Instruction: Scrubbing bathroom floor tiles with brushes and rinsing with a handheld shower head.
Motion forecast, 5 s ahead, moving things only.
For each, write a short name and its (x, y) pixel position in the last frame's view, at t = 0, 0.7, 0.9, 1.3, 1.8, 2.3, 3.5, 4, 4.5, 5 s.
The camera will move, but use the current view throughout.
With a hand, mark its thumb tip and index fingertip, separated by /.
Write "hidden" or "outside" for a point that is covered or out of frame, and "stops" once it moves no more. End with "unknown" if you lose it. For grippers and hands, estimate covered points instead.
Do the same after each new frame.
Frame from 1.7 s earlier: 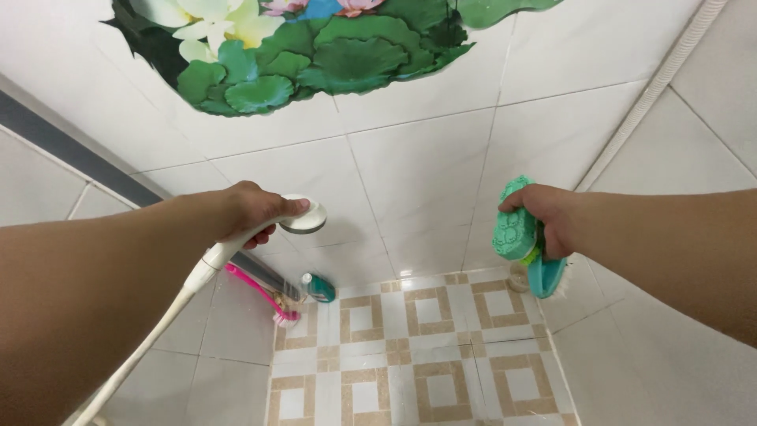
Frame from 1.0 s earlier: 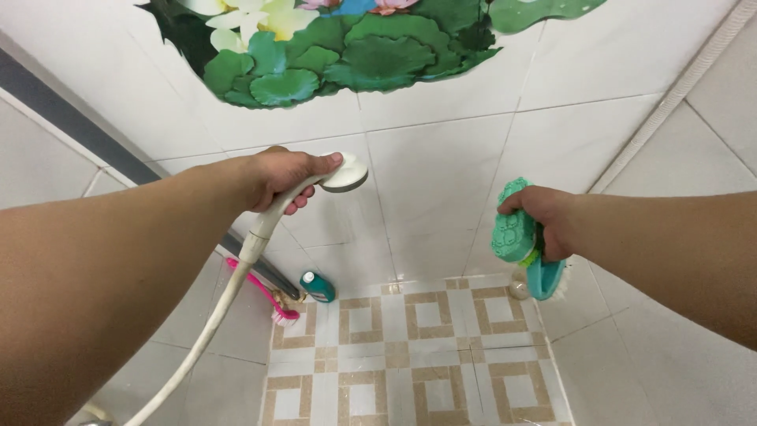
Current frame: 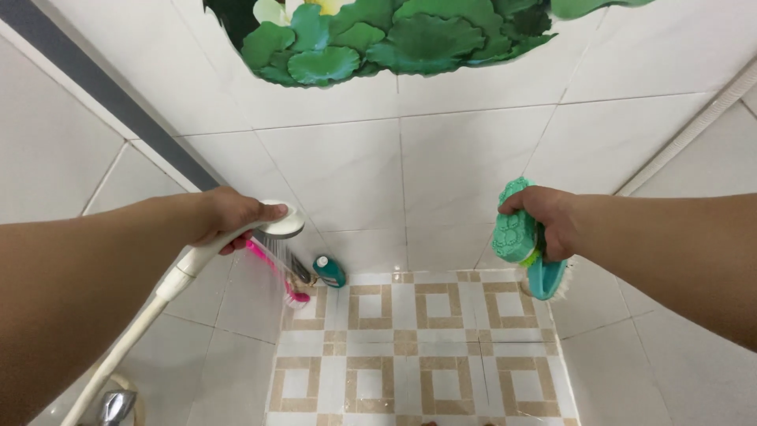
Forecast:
white handheld shower head: (263, 221) (237, 240) (255, 241) (283, 233) (386, 215) (453, 184) (733, 279) outside outside outside
bunch of green and teal scrub brushes: (528, 239) (499, 236) (507, 238) (524, 247) (609, 276) (710, 353) outside outside outside outside
left hand: (290, 208)/(259, 230) (267, 224)/(239, 253) (281, 224)/(254, 252) (308, 216)/(278, 238) (409, 202)/(384, 226) (473, 161)/(455, 190) outside/(731, 284) outside outside unknown
right hand: (502, 211)/(507, 219) (473, 208)/(483, 217) (479, 212)/(483, 217) (496, 219)/(499, 224) (584, 237)/(582, 249) (690, 302)/(684, 314) outside outside outside unknown

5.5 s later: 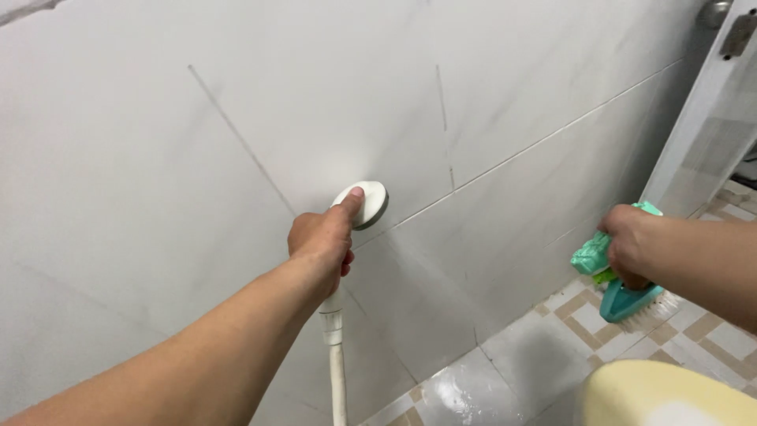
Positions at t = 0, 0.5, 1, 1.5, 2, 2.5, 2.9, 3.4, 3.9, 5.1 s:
white handheld shower head: (352, 215) (446, 166) (455, 162) (454, 169) (455, 190) (405, 248) outside outside outside outside
bunch of green and teal scrub brushes: (615, 263) (654, 233) (658, 223) (649, 226) (638, 235) (622, 263) (535, 325) (496, 399) (483, 409) (431, 418)
left hand: (358, 190)/(351, 230) (461, 146)/(440, 183) (469, 143)/(448, 180) (465, 150)/(450, 185) (466, 171)/(450, 207) (409, 232)/(401, 270) (300, 402)/outside outside outside outside
right hand: (561, 222)/(566, 231) (635, 199)/(635, 208) (637, 192)/(636, 199) (626, 197)/(627, 202) (617, 207)/(617, 214) (598, 234)/(602, 241) (508, 295)/(513, 301) (465, 365)/(471, 374) (452, 378)/(460, 382) (397, 392)/(407, 394)

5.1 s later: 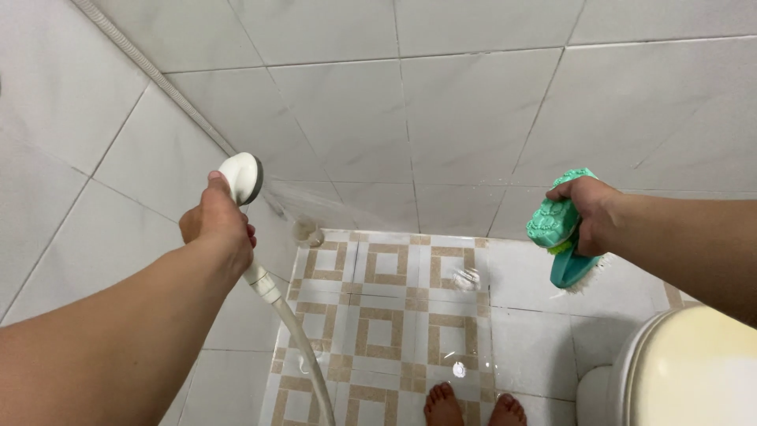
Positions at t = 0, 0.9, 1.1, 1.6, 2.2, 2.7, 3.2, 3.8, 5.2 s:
white handheld shower head: (238, 193) (391, 106) (417, 87) (446, 64) (414, 109) (356, 190) (359, 219) (386, 165) (161, 208)
bunch of green and teal scrub brushes: (564, 230) (648, 262) (665, 260) (686, 257) (666, 255) (626, 245) (624, 243) (575, 225) (420, 190)
left hand: (209, 173)/(237, 205) (373, 78)/(387, 122) (402, 57)/(410, 107) (431, 29)/(438, 87) (406, 76)/(409, 121) (354, 161)/(351, 196) (364, 193)/(357, 223) (391, 138)/(380, 173) (163, 195)/(163, 218)
right hand: (549, 196)/(552, 204) (641, 222)/(638, 234) (658, 220)/(656, 231) (682, 216)/(677, 226) (660, 214)/(658, 225) (616, 206)/(616, 214) (616, 206)/(614, 216) (558, 188)/(556, 199) (388, 202)/(402, 189)

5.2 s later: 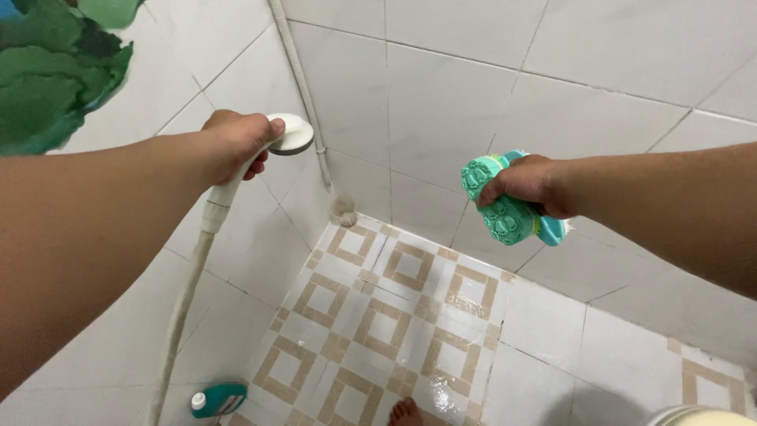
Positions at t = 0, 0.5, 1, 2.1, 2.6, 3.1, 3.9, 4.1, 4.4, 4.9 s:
white handheld shower head: (274, 138) (191, 167) (156, 152) outside outside outside outside outside outside outside
bunch of green and teal scrub brushes: (513, 201) (490, 200) (501, 185) (512, 170) (518, 155) (592, 192) (610, 217) (628, 225) (629, 223) (392, 175)
left hand: (281, 127)/(272, 148) (195, 157)/(187, 179) (148, 139)/(161, 163) outside outside outside outside outside outside outside
right hand: (481, 203)/(491, 195) (456, 199)/(466, 194) (468, 181)/(478, 181) (484, 157)/(489, 162) (490, 141)/(492, 149) (563, 172)/(562, 180) (585, 195)/(585, 203) (602, 202)/(601, 211) (597, 199)/(597, 208) (362, 172)/(370, 173)

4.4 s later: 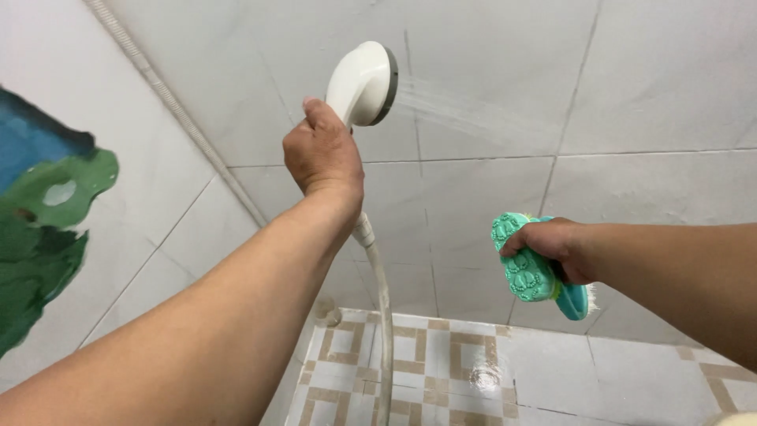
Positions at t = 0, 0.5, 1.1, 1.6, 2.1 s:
white handheld shower head: (352, 102) outside hidden hidden hidden
bunch of green and teal scrub brushes: (537, 263) (329, 280) (172, 343) (53, 355) (96, 265)
left hand: (306, 102)/(346, 134) outside unknown
right hand: (503, 251)/(511, 256) (300, 287)/(311, 284) (122, 364)/(133, 352) outside (29, 280)/(36, 274)

